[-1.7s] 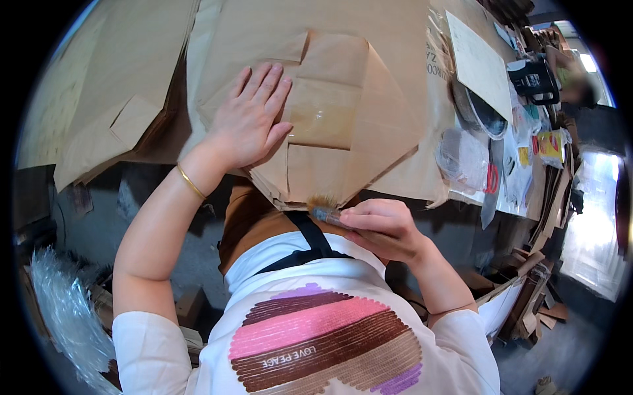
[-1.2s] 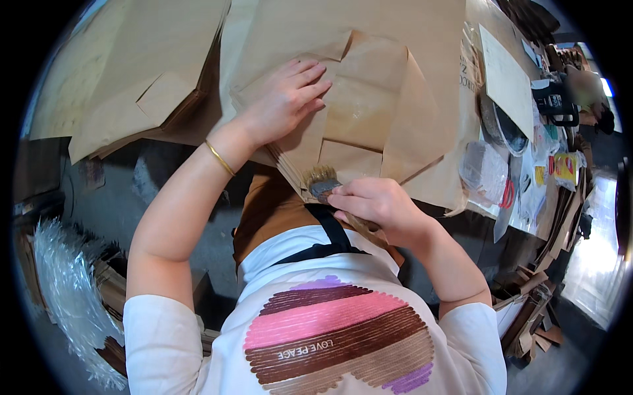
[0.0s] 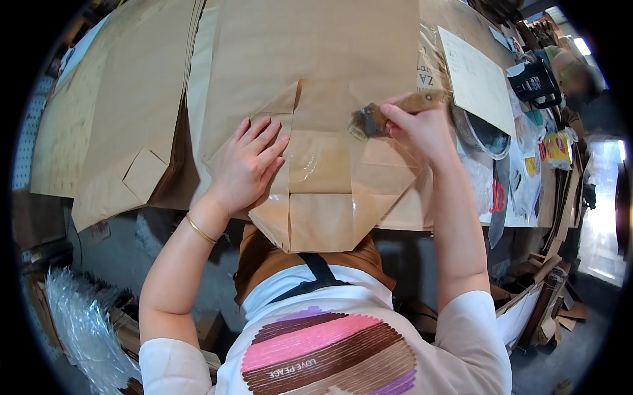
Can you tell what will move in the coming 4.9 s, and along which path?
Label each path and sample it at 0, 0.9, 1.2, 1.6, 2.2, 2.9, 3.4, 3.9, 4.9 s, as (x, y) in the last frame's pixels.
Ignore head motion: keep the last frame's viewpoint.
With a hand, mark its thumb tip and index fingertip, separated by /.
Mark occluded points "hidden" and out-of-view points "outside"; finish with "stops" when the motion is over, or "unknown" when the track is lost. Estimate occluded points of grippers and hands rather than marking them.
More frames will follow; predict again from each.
wooden-handled glue brush: (396, 112) (414, 145) (481, 177) stops
brown kraft paper sack: (316, 89) (315, 78) (322, 81) (313, 75) (314, 94) (313, 95) (312, 88) (310, 78) (318, 64)
left hand: (277, 157)/(285, 135) (273, 160)/(267, 144) (265, 159)/(265, 146) (249, 132)/(256, 121) (252, 195)/(279, 175) (268, 163)/(254, 166) (291, 161)/(272, 148) (301, 203)/(293, 139) (272, 147)/(247, 102)
right hand: (386, 106)/(387, 108) (412, 151)/(411, 123) (482, 191)/(481, 175) (388, 140)/(383, 134) (395, 202)/(377, 178) (368, 177)/(376, 177) (352, 165)/(369, 151) (363, 184)/(381, 139) (339, 185)/(350, 144)

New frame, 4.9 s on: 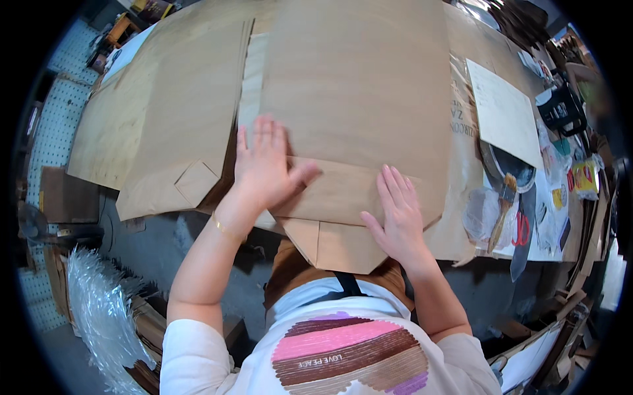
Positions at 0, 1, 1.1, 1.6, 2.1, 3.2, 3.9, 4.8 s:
brown kraft paper sack: (356, 99) (176, 118) (186, 123) (190, 111) stops
brown kraft paper sack: (338, 247) (338, 247) (338, 247) (351, 106) (350, 117) (355, 116) (351, 112) (351, 118)
left hand: (313, 172)/(292, 130) (152, 194)/(157, 175) (160, 204)/(165, 184) (312, 151)/(305, 129) (280, 164)/(283, 150) (316, 158)/(315, 136) (305, 130)/(321, 122) (344, 199)/(349, 195)
right hand: (370, 211)/(381, 175) (401, 175)/(394, 166) (401, 176)/(394, 167) (400, 169)/(409, 153) (406, 194)/(399, 170) (367, 173)/(368, 164) (320, 174)/(335, 182) (390, 230)/(389, 197)

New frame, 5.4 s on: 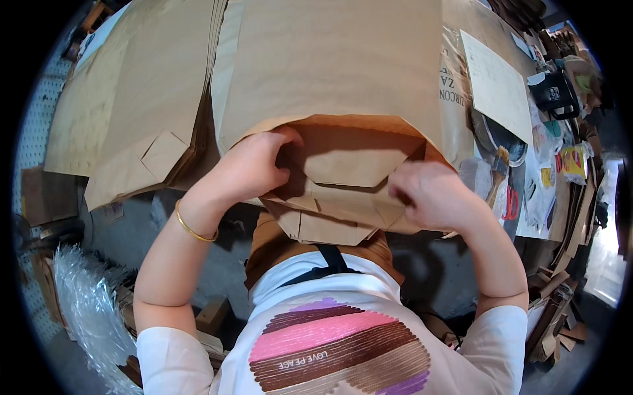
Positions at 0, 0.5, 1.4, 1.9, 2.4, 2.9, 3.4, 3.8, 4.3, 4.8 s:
wooden-handled glue brush: (500, 173) (500, 173) (529, 152) (540, 150) (344, 150) (419, 172) (357, 179) (439, 163) (351, 174) (452, 115)
brown kraft paper sack: (336, 79) (338, 73) (356, 75) (362, 68) (333, 79) (332, 85) (334, 77) (329, 79) (331, 80) (337, 76)
left hand: (279, 174)/(291, 143) (296, 165)/(289, 150) (257, 212)/(278, 155) (282, 217)/(300, 128) (306, 210)/(313, 111) (306, 205)/(311, 118) (287, 207)/(276, 177) (294, 169)/(285, 162) (298, 139)/(288, 135) (293, 140)/(298, 142)
right hand: (406, 199)/(406, 190) (403, 176)/(399, 161) (528, 146)/(525, 147) (555, 153)/(548, 151) (334, 142)/(332, 149) (413, 168)/(414, 170) (362, 192)/(353, 168) (443, 166)/(440, 157) (348, 172)/(349, 175) (467, 140)/(457, 117)

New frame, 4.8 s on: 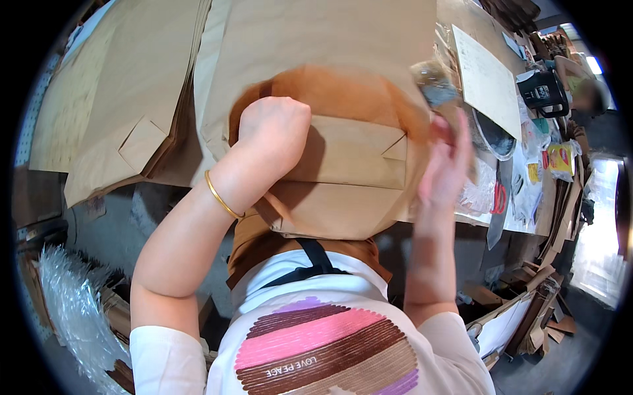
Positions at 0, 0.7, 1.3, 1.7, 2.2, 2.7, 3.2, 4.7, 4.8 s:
wooden-handled glue brush: (445, 107) (374, 101) (373, 102) (373, 101) (364, 104) (362, 82) (344, 171) (351, 261) (379, 268)
brown kraft paper sack: (326, 64) (323, 78) (315, 88) (322, 89) (314, 91) (317, 75) (324, 76) (322, 97) (319, 98)
left hand: (278, 130)/(283, 132) (244, 112)/(227, 81) (275, 229)/(290, 212) (291, 219)/(289, 222) (294, 149)/(273, 108) (271, 102)/(252, 58) (282, 150)/(292, 106) (282, 128)/(297, 109) (280, 128)/(295, 109)
right hand: (459, 133)/(449, 110) (406, 115)/(385, 97) (407, 114)/(382, 95) (407, 113)/(384, 94) (399, 114)/(374, 96) (396, 91)/(373, 76) (368, 162)/(350, 154) (350, 271)/(342, 257) (375, 271)/(372, 258)

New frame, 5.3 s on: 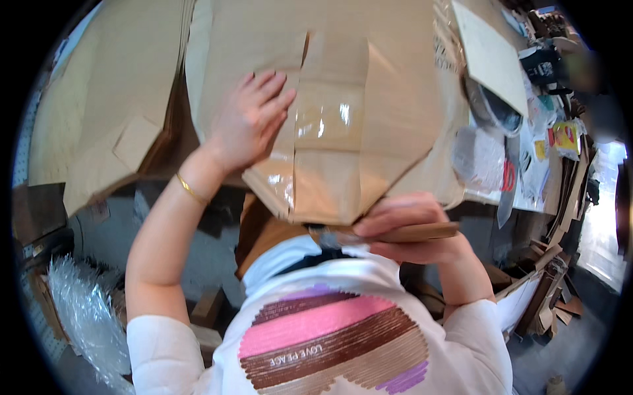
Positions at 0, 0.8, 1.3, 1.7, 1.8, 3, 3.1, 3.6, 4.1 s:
wooden-handled glue brush: (381, 235) (321, 59) (457, 127) (492, 147) stops
brown kraft paper sack: (324, 64) (321, 38) (324, 44) (325, 48) (321, 41) (324, 50) (322, 49) (320, 47) (331, 41)
left hand: (277, 111)/(291, 89) (279, 120)/(276, 101) (274, 119)/(273, 102) (274, 92)/(271, 70) (264, 75)/(265, 42) (264, 167)/(266, 150) (276, 136)/(262, 133) (288, 99)/(266, 94) (301, 157)/(297, 100)
right hand: (370, 241)/(370, 234) (315, 55)/(317, 51) (461, 130)/(461, 103) (441, 148)/(444, 134) (400, 108)/(402, 98) (390, 162)/(396, 161) (388, 144)/(394, 146) (362, 115)/(383, 117) (364, 153)/(390, 103)

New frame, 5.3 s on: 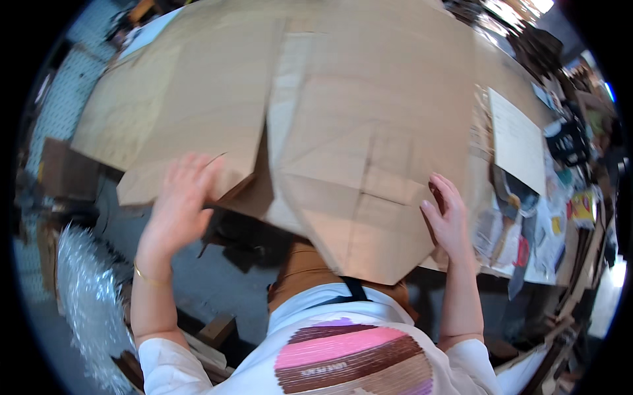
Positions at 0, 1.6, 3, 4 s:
brown kraft paper sack: (386, 123) (390, 132) (386, 136) (389, 139)
left hand: (201, 201)/(218, 159) (366, 165)/(356, 137) (379, 128)/(375, 125) (328, 211)/(348, 186)
right hand: (423, 204)/(432, 182) (431, 185)/(434, 173) (386, 231)/(395, 217) (431, 258)/(421, 241)

